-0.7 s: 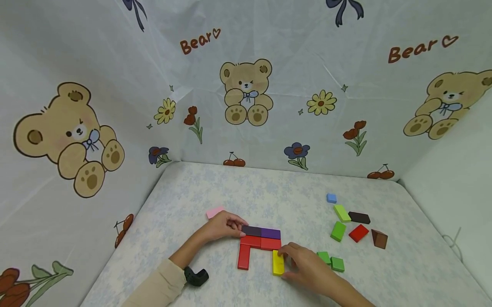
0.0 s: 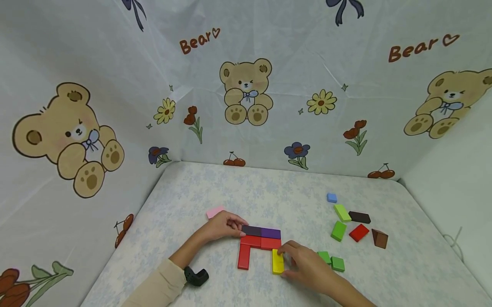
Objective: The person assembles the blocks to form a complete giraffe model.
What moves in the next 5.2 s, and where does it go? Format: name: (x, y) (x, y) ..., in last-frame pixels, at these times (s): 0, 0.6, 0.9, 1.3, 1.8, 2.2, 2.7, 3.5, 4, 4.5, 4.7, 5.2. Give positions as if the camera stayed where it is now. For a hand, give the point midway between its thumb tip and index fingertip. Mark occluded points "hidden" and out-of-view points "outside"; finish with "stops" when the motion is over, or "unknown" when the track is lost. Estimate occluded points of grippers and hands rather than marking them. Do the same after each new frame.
small green square block: (338, 264) (338, 264) (338, 264) (338, 264) (338, 264) (338, 264) (338, 264) (337, 263) (328, 255) (294, 261) (285, 264) (262, 271)
right hand: (282, 268) (282, 269) (281, 268) (282, 268) (291, 264) (312, 258) (333, 260) (342, 268) (332, 262) (300, 268) (289, 270) (266, 277)

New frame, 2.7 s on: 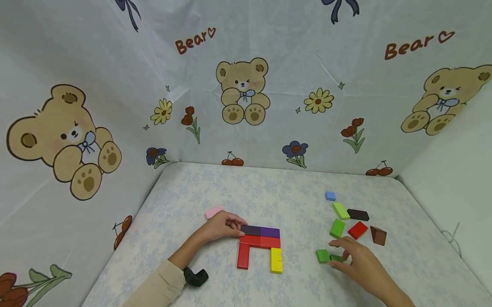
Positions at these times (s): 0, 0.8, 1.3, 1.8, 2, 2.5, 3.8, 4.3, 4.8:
small green square block: (336, 259) (336, 261) (327, 253) (293, 259) (284, 263) (261, 270) (248, 277) (244, 276) (241, 274)
right hand: (332, 258) (341, 266) (331, 260) (299, 266) (289, 269) (265, 276) (253, 286) stops

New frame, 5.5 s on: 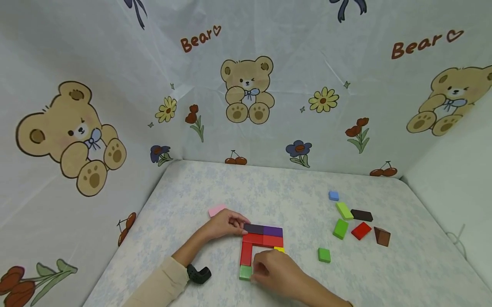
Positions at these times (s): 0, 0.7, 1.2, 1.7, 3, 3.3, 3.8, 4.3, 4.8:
small green square block: (324, 255) (324, 255) (324, 255) (324, 255) (297, 276) (292, 280) (288, 281) (284, 281) (282, 278)
right hand: (257, 279) (301, 258) (327, 256) (330, 260) (303, 283) (298, 286) (294, 288) (291, 287) (290, 286)

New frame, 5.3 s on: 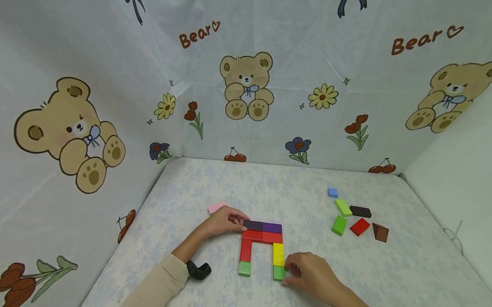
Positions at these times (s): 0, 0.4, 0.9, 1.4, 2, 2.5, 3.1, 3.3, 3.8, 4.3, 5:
green rectangular block: (339, 225) (339, 225) (339, 225) (339, 225) (339, 225) (339, 225) (339, 224) (339, 224) (336, 226) (322, 225) (298, 230)
right hand: (287, 281) (287, 281) (287, 282) (292, 269) (325, 231) (344, 225) (345, 228) (345, 229) (341, 229) (328, 227) (303, 233)

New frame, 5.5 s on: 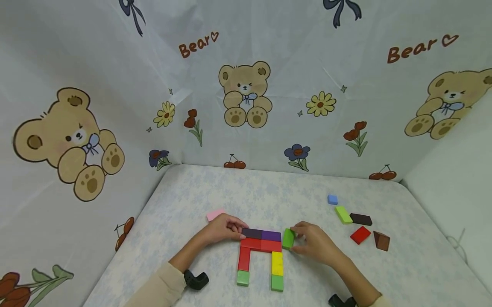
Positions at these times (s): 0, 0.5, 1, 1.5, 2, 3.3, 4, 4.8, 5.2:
lime rectangular block: (344, 215) (344, 215) (344, 215) (344, 215) (344, 215) (343, 216) (341, 213) (332, 212) (318, 216)
right hand: (293, 241) (292, 242) (292, 243) (298, 232) (325, 214) (347, 217) (345, 215) (334, 215) (321, 218)

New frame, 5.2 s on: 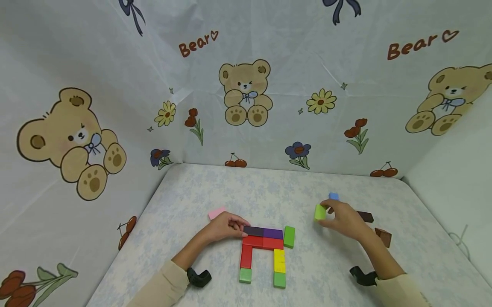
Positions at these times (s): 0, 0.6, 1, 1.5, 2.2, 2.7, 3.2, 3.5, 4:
lime rectangular block: (320, 213) (307, 213) (301, 213) (295, 215) (294, 216) stops
right hand: (322, 215) (309, 216) (304, 216) (297, 217) (300, 215) (299, 215) stops

